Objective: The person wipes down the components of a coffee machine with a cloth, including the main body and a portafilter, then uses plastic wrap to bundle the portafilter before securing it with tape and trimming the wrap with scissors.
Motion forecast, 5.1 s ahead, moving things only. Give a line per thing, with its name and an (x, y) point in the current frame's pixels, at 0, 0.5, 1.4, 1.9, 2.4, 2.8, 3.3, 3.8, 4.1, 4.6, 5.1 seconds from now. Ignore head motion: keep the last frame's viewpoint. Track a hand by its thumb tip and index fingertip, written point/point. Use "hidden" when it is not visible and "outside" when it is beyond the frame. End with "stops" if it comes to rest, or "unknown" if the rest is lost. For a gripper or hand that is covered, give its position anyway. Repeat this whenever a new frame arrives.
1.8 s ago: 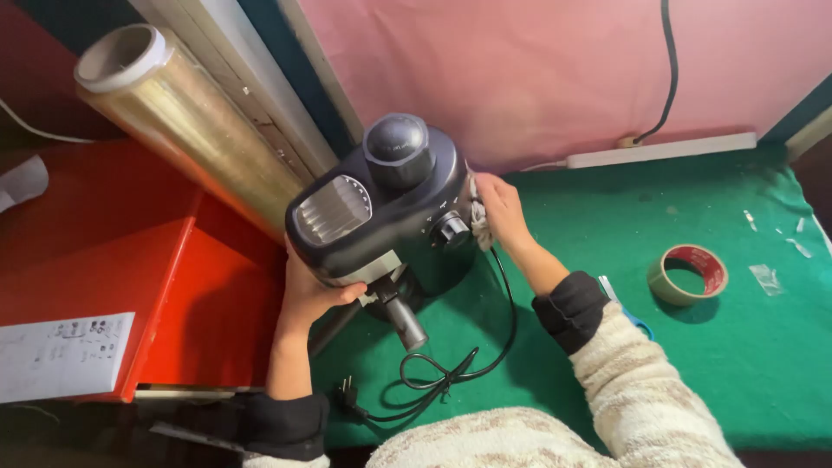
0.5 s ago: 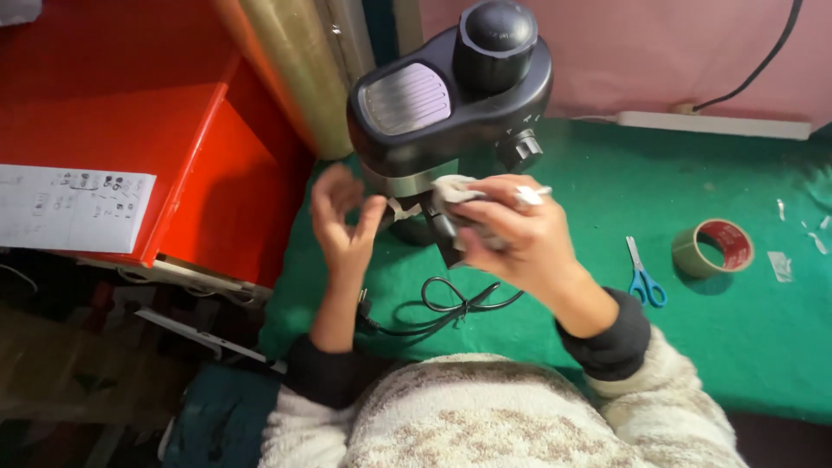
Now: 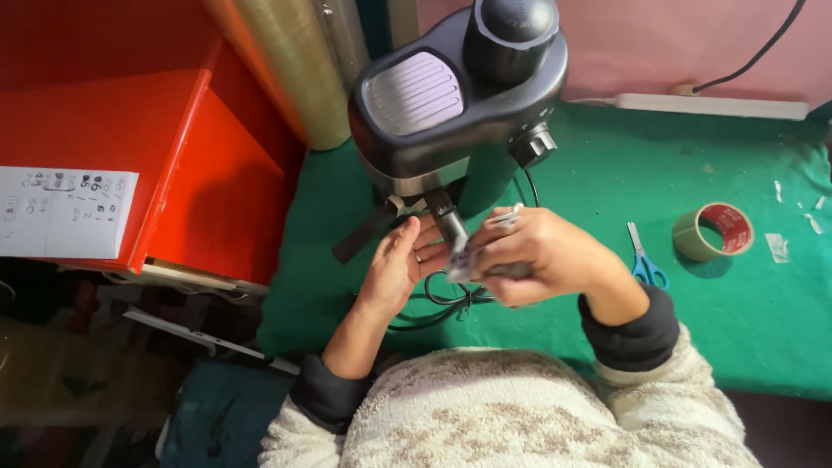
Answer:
grey cleaning cloth: (471, 260) (479, 240) (486, 271) (477, 270) (516, 240) (487, 269) (445, 284) (399, 267) (403, 271) (453, 289) (461, 287)
glass carafe with black lid and handle: (397, 208) (397, 208) (397, 208) (397, 208) (397, 208) (415, 204) (434, 214) (432, 206) (430, 209) (433, 203) (428, 198)
left hand: (409, 220)/(444, 216) (424, 220)/(439, 219) (421, 223)/(426, 208) (409, 241)/(405, 227) (375, 206)/(365, 195) (383, 253)/(361, 228) (390, 273)/(414, 260) (377, 252)/(416, 252) (385, 249)/(423, 248) (429, 243)/(426, 227) (403, 242)/(401, 202)
right hand: (485, 284)/(477, 273) (475, 252)/(467, 230) (480, 231)/(462, 231) (481, 215)/(453, 225) (444, 252)/(444, 227) (438, 307)/(427, 287) (447, 324)/(432, 295) (410, 308)/(398, 279) (416, 301)/(398, 277) (463, 319)/(446, 294) (468, 314)/(454, 290)

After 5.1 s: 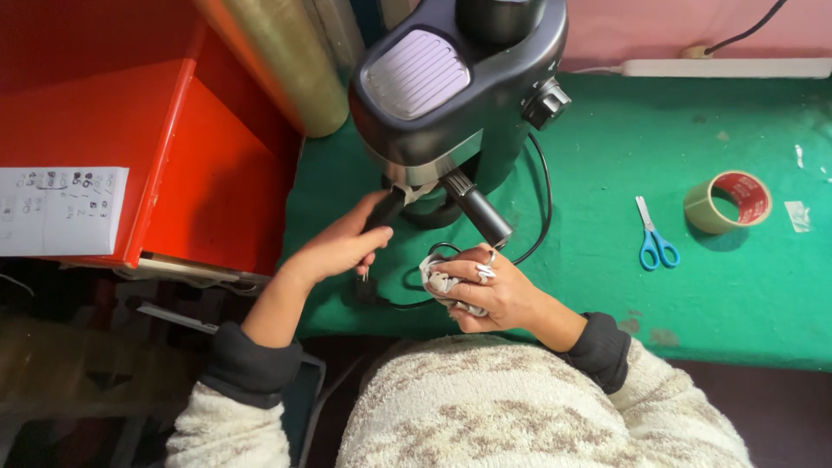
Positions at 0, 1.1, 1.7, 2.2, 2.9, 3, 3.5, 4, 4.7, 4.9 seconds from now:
grey cleaning cloth: (446, 281) (460, 289) (377, 245) (433, 271) (439, 289) (446, 300) (406, 222) (384, 186) (534, 222) (514, 216)
glass carafe with black lid and handle: (416, 189) (397, 242) (390, 239) (376, 286) (378, 225) (331, 199) (323, 170) (323, 162) stops
left hand: (389, 234)/(389, 193) (347, 297)/(362, 266) (376, 279)/(360, 233) (346, 320)/(333, 262) (361, 273)/(330, 227) (327, 249)/(291, 208) (331, 216)/(302, 173) (322, 215)/(269, 180) (296, 60)/(362, 57) (314, 29)/(379, 48)
right hand: (454, 309)/(438, 284) (462, 313)/(457, 299) (384, 281)/(362, 258) (417, 243)/(398, 221) (436, 258)/(414, 261) (445, 263)/(424, 264) (412, 261)/(394, 226) (404, 213)/(401, 198) (529, 201)/(544, 172) (508, 194)/(530, 143)

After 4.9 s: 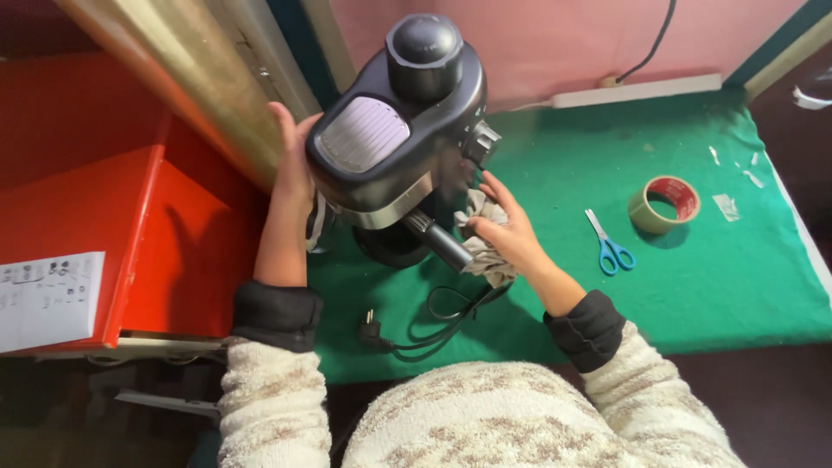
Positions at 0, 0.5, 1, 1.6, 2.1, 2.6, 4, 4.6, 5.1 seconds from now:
black espresso machine: (400, 140) (404, 147) (419, 157) (407, 180) stops
grey cleaning cloth: (486, 241) (482, 232) (506, 188) (433, 107) (414, 141) (475, 107) (440, 118) (428, 125) (484, 109)
left hand: (271, 105)/(334, 111) (298, 118)/(355, 128) (354, 191)/(366, 175) (414, 271)/(387, 193) (415, 271)/(388, 207) (408, 262)/(386, 208) (407, 263)/(384, 214) stops
right hand: (476, 221)/(488, 172) (471, 222)/(480, 168) (473, 164)/(459, 137) (432, 180)/(434, 130) (423, 185)/(394, 146) (461, 116)/(448, 89) (436, 153)/(444, 141) (350, 162)/(362, 160) (480, 136)/(483, 116)

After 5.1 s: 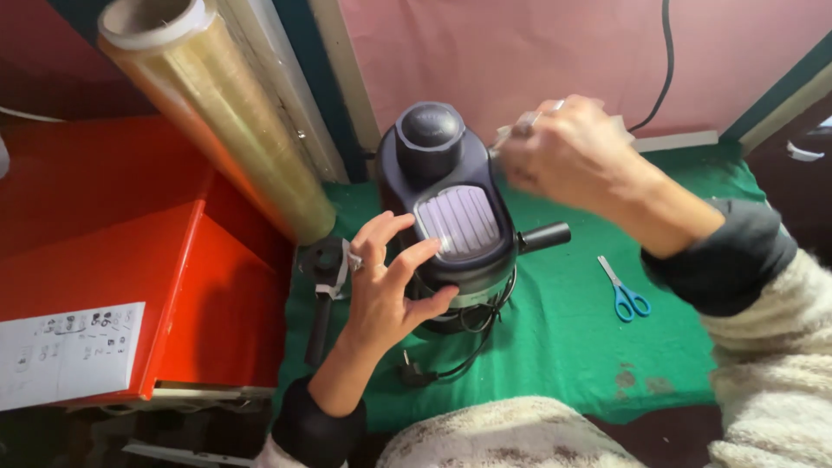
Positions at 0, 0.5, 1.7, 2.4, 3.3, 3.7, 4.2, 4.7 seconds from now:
grey cleaning cloth: (514, 146) (452, 195) (478, 167) (504, 258) (485, 124) (475, 159) (488, 117) (450, 76)
left hand: (457, 284)/(435, 242) (459, 286)/(414, 230) (449, 288)/(416, 230) (413, 283)/(418, 230) (409, 282)/(410, 225) (411, 281)/(412, 225) stops
right hand: (511, 169)/(513, 151) (445, 230)/(428, 204) (480, 201)/(458, 188) (465, 308)/(438, 302) (489, 142)/(465, 126) (488, 195)/(472, 189) (459, 121)/(440, 107) (413, 67)/(401, 52)

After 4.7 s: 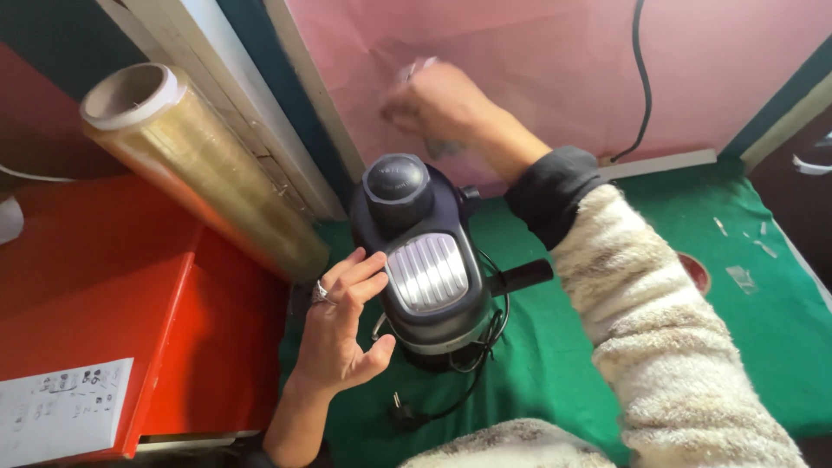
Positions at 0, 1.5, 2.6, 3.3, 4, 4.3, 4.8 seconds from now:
black espresso machine: (419, 260) (424, 269) (410, 258) (404, 260) (443, 249) (445, 249) (454, 248)
grey cleaning cloth: (435, 130) (366, 263) (375, 310) (380, 270) (406, 319) (389, 320) (395, 263)
left hand: (392, 334)/(382, 278) (368, 263)/(359, 246) (414, 329)/(384, 317) (370, 228)/(368, 227) (407, 300)/(394, 291) (383, 290)/(373, 282) (399, 227)/(396, 223)
right hand: (399, 122)/(388, 109) (449, 290)/(430, 271) (446, 298)/(433, 278) (400, 343)/(440, 289) (463, 298)/(522, 251) (471, 297)/(533, 253) (482, 297)/(544, 253)

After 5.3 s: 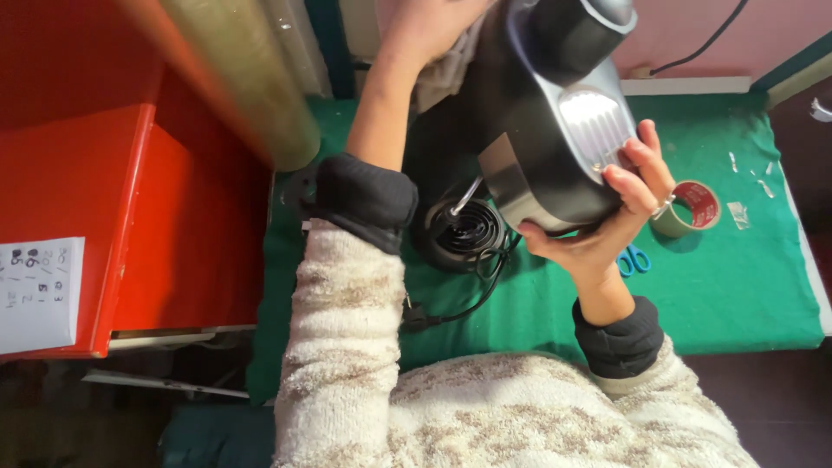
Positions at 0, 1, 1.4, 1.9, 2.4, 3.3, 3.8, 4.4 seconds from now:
black espresso machine: (533, 137) (528, 180) stops
grey cleaning cloth: (401, 195) (408, 285) (481, 289) (452, 276) (429, 265) (424, 296) (487, 235) (432, 263)
right hand: (517, 216)/(615, 170) (523, 267)/(557, 250) (515, 298)/(513, 284) (522, 312)/(530, 298) (520, 315)/(528, 300) (520, 315)/(527, 297) (520, 323)/(521, 304) (526, 329)/(530, 308)

